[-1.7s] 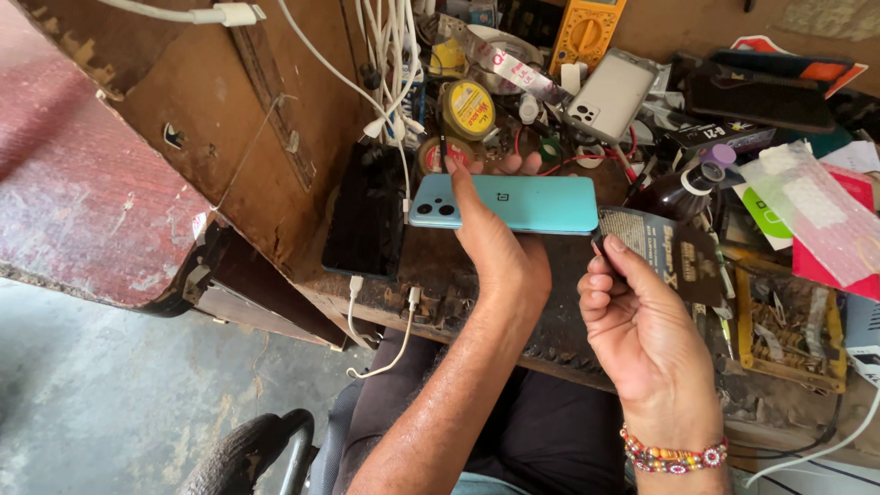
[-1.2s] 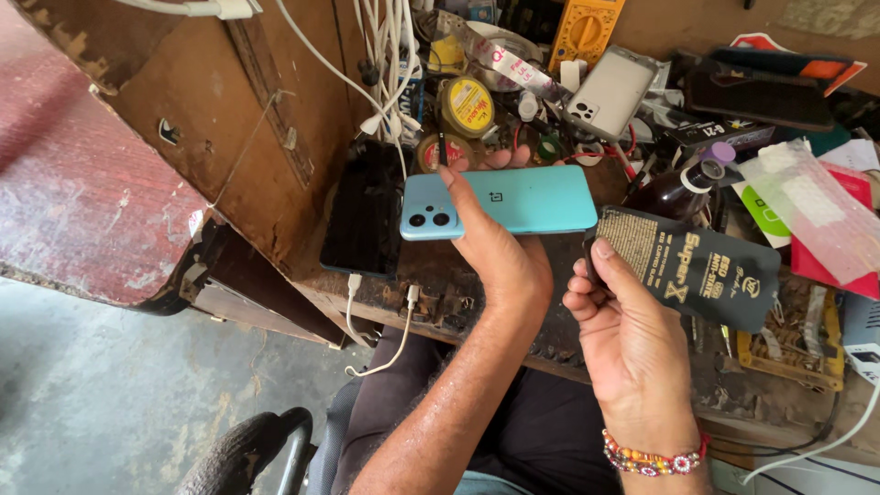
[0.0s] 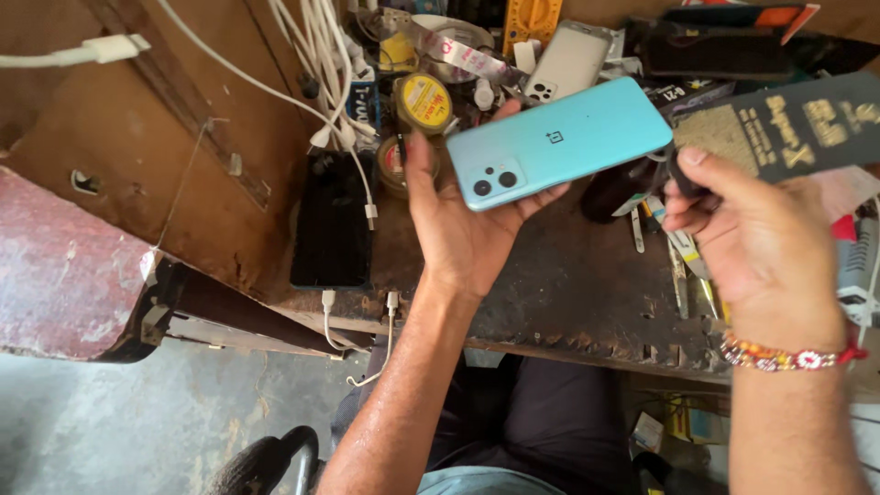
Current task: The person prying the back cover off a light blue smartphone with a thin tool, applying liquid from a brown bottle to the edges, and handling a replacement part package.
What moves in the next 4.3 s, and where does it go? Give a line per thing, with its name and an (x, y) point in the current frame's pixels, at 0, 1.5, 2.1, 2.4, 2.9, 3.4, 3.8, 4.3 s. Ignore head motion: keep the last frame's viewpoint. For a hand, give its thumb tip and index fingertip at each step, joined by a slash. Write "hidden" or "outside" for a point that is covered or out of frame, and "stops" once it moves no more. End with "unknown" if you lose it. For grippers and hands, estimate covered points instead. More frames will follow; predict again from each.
light blue smartphone: (558, 143) (551, 211) stops
black Super X plastic card: (777, 131) (743, 46) (748, 51) (720, 36) (720, 61) (729, 69) (729, 75) (738, 85)
left hand: (416, 139)/(515, 106) (598, 223)/(539, 131) (586, 212)/(522, 127) (590, 216)/(526, 126) (590, 215)/(525, 125) (589, 218)/(530, 126) (588, 221)/(525, 130) (589, 221)/(516, 130)
right hand: (693, 157)/(690, 159) (622, 138)/(625, 131) (618, 142)/(624, 138) (615, 138)/(622, 128) (612, 155)/(617, 148) (613, 164)/(619, 156) (610, 165)/(616, 161) (611, 172)/(617, 167)

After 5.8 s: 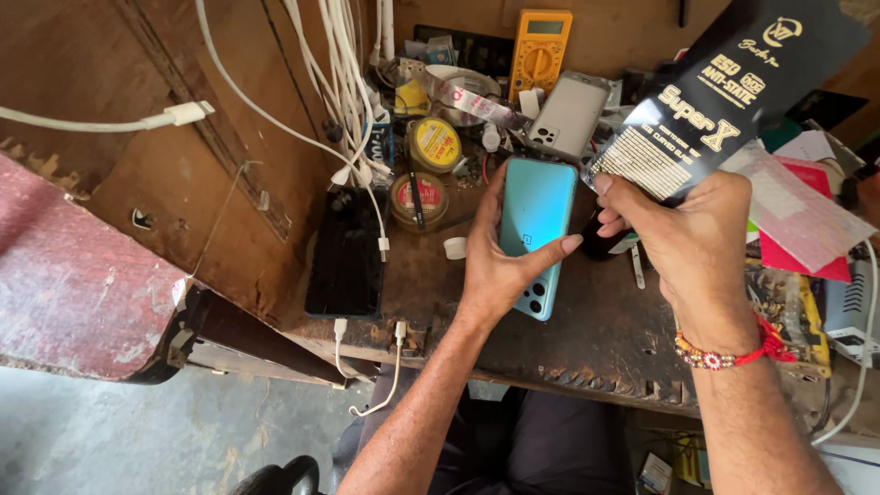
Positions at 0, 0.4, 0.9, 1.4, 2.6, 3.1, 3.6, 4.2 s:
black Super X plastic card: (715, 96) (713, 99) (702, 83) (699, 81) (683, 108) (676, 110) (656, 110) (646, 119)
left hand: (574, 243)/(509, 165) (574, 242)/(508, 164) (573, 242)/(507, 163) (575, 244)/(509, 164) (580, 249)/(516, 164) (577, 254)/(518, 163) (567, 278)/(516, 171) (569, 276)/(516, 174)
right hand: (604, 179)/(609, 174) (600, 177)/(604, 170) (598, 173)/(602, 168) (600, 172)/(605, 168) (599, 200)/(604, 193) (590, 199)/(597, 195) (581, 185)/(585, 179) (575, 186)/(578, 182)

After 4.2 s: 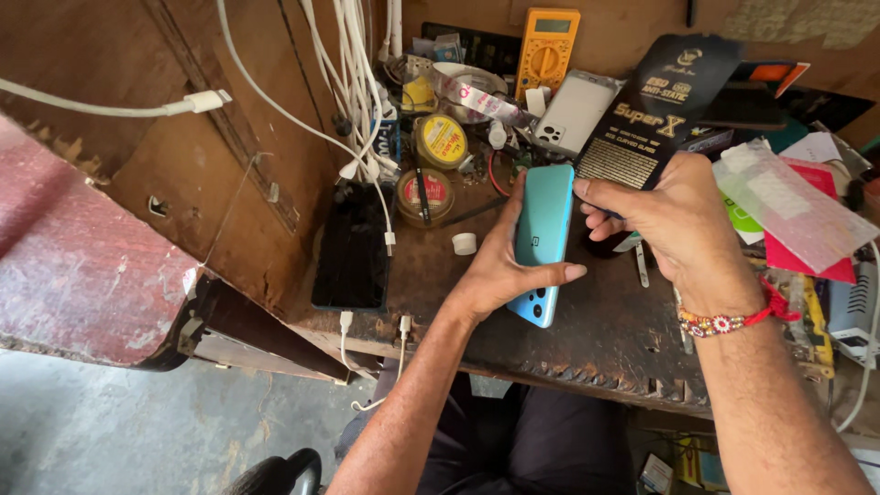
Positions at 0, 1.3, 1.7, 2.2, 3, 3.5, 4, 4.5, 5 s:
light blue smartphone: (542, 243) (570, 236) (572, 238) (570, 241) (562, 243) (564, 246) (566, 248) (571, 243) (568, 226)
black Super X plastic card: (656, 118) (740, 135) (731, 140) (710, 157) (726, 142) (725, 152) (732, 170) (736, 171) (724, 158)
left hand: (576, 275)/(523, 172) (604, 264)/(548, 155) (602, 244)/(569, 147) (599, 247)/(594, 171) (597, 251)/(582, 171) (599, 256)/(590, 176) (601, 258)/(593, 180) (604, 254)/(596, 179) (599, 238)/(587, 163)
right hand: (584, 184)/(587, 181) (628, 206)/(633, 202) (627, 214)/(637, 212) (625, 214)/(636, 208) (625, 214)/(632, 211) (623, 219)/(634, 213) (628, 226)/(640, 218) (628, 225)/(639, 219) (624, 210)/(635, 205)

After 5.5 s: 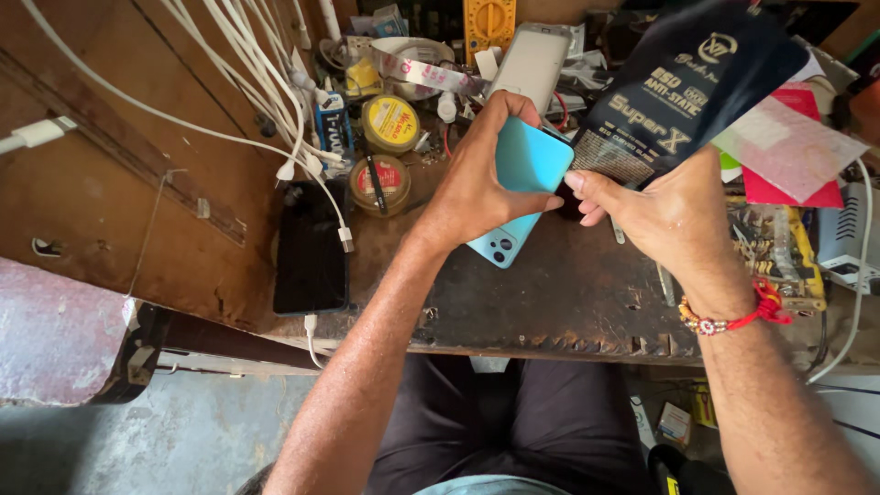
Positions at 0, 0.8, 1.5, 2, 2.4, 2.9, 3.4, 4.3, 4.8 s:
light blue smartphone: (518, 191) (519, 192) (518, 230) (514, 242) (508, 235) (508, 236) (509, 233) (516, 236) (518, 237)
black Super X plastic card: (679, 100) (708, 94) (655, 81) (595, 91) (572, 93) (561, 86) (540, 94) (538, 90) (555, 92)
left hand: (557, 203)/(532, 121) (558, 200)/(532, 117) (559, 217)/(503, 142) (536, 211)/(500, 156) (502, 187)/(486, 154) (500, 186)/(483, 155) (501, 183)/(485, 153) (510, 186)/(494, 156) (516, 185)/(500, 153)
right hand: (575, 174)/(588, 167) (588, 169)/(589, 163) (569, 172)/(573, 164) (549, 183)/(547, 172) (548, 182)/(541, 167) (539, 172)/(537, 162) (542, 178)/(540, 167) (543, 172)/(544, 165) (551, 180)/(553, 171)

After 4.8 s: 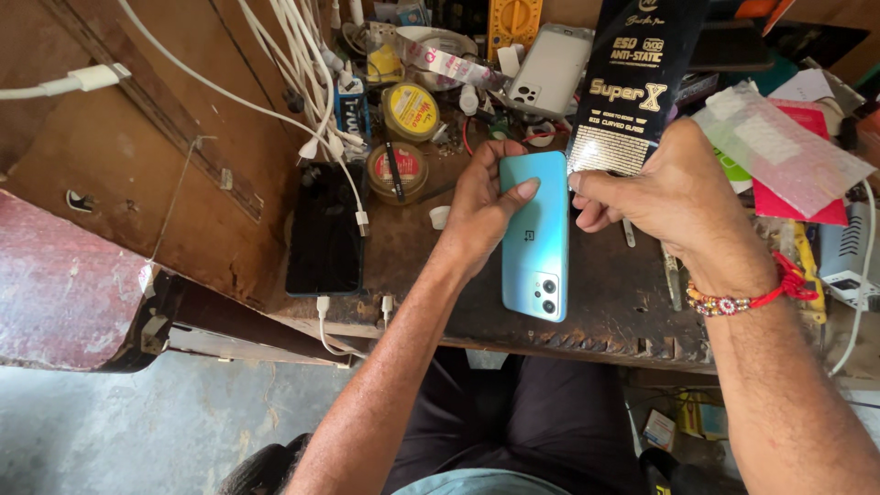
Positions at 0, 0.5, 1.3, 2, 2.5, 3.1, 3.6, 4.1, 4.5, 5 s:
light blue smartphone: (533, 235) (523, 203) (521, 234) (532, 196) (515, 181) (522, 203) (555, 210) (543, 213) (532, 213) (529, 208)
black Super X plastic card: (633, 76) (682, 106) (791, 163) (708, 206) stops
brown bottle: (623, 188) (623, 188) (623, 188) (623, 188) (626, 153) (614, 165) stops
left hand: (536, 184)/(522, 152) (514, 163)/(495, 129) (521, 192)/(514, 156) (503, 162)/(472, 120) (483, 165)/(461, 130) (464, 220)/(453, 199) (495, 179)/(579, 199) (504, 206)/(551, 194) (507, 215)/(532, 190) (516, 217)/(520, 183)
right hand: (577, 179)/(579, 170) (576, 212)/(577, 201) (700, 223)/(709, 225) (651, 218)/(719, 179) (588, 174)/(635, 144) (606, 186)/(576, 182) (616, 146)/(602, 144) (569, 249)/(591, 231) (539, 286)/(550, 276) (546, 282)/(554, 272)

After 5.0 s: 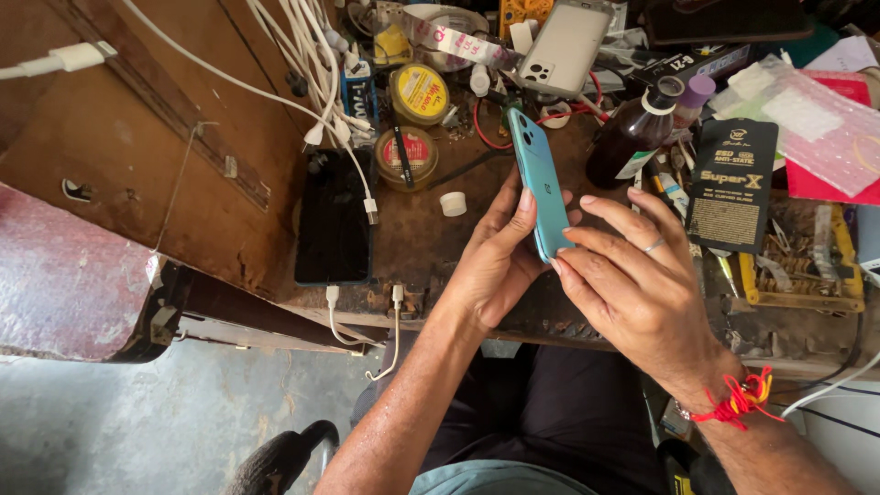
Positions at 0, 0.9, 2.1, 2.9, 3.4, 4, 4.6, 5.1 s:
left hand: (527, 195)/(531, 160) (552, 222)/(541, 164) (565, 237)/(529, 161) stops
right hand: (558, 261)/(567, 251) (570, 248)/(574, 225) (570, 262)/(570, 214) (580, 251)/(577, 222) (578, 250)/(580, 232) (580, 245)/(580, 229) stops

